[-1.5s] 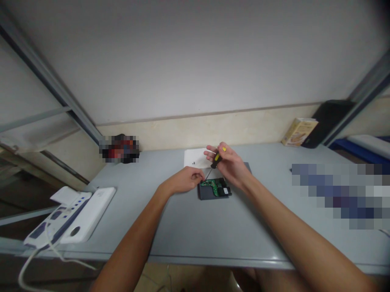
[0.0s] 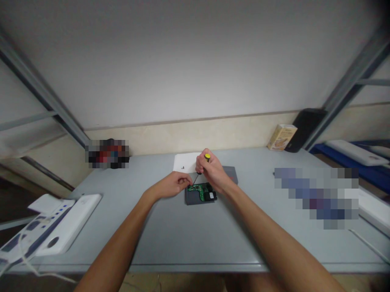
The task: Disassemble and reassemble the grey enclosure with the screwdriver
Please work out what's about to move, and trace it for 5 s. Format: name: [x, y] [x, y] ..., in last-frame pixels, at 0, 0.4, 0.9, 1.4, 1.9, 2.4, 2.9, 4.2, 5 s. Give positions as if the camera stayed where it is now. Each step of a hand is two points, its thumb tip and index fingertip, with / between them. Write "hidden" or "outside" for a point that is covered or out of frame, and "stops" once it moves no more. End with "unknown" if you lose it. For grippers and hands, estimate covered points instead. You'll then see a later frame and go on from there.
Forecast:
black and yellow screwdriver: [200, 170] [201, 170] [201, 169] [202, 166] [230, 174] [233, 180] [227, 192] [203, 163] [201, 164]
grey enclosure base with circuit board: [200, 194] [200, 194] [200, 194] [200, 194] [200, 193] [203, 189] [210, 190] [201, 183] [201, 183]
grey enclosure cover: [230, 174] [230, 174] [230, 174] [230, 174] [219, 174] [217, 183] [215, 187] [200, 178] [200, 178]
left hand: [189, 184]/[191, 188] [189, 184]/[191, 189] [190, 185]/[191, 188] [189, 184]/[191, 188] [191, 201]/[195, 182] [196, 203]/[196, 183] [204, 202]/[202, 179] [182, 165]/[185, 169] [180, 169]/[184, 168]
right hand: [200, 154]/[203, 159] [201, 153]/[203, 158] [203, 150]/[200, 155] [204, 149]/[206, 152] [226, 182]/[221, 169] [231, 185]/[221, 178] [228, 193]/[216, 187] [203, 162]/[204, 161] [203, 161]/[204, 162]

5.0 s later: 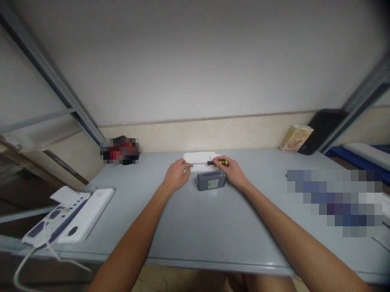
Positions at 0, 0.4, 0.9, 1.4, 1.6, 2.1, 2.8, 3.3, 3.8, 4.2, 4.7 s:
black and yellow screwdriver: [211, 163] [214, 161] [214, 162] [214, 161] [217, 158] [252, 153] [247, 157] [233, 151] [238, 152] [213, 158] [212, 160]
left hand: [189, 167]/[193, 166] [192, 165]/[193, 163] [193, 165]/[194, 166] [193, 164]/[195, 165] [195, 163]/[197, 163] [215, 180]/[217, 164] [217, 181]/[219, 174] [217, 181]/[222, 174] [215, 183]/[223, 176] [186, 158]/[190, 154] [189, 167]/[192, 166]
right hand: [214, 160]/[214, 161] [219, 157]/[216, 159] [219, 157]/[217, 161] [219, 157]/[217, 159] [222, 154]/[223, 151] [260, 140]/[259, 144] [251, 143]/[252, 147] [232, 141]/[231, 139] [245, 137]/[242, 144] [219, 154]/[218, 153] [218, 155]/[217, 154]

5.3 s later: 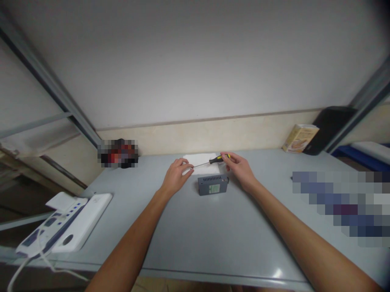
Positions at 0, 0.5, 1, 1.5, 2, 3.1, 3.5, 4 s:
black and yellow screwdriver: [214, 161] [214, 161] [225, 154] [226, 160] [222, 163] [218, 164] stops
left hand: [193, 170]/[194, 168] [193, 169]/[193, 169] [193, 164]/[198, 161] [200, 184]/[205, 178] [201, 185]/[203, 181] [207, 185]/[208, 183] stops
right hand: [221, 155]/[219, 155] [222, 155]/[219, 154] [237, 144]/[232, 144] [232, 147]/[229, 150] [229, 151]/[226, 152] [225, 158]/[216, 148] [226, 157]/[216, 149] [220, 157]/[211, 148]

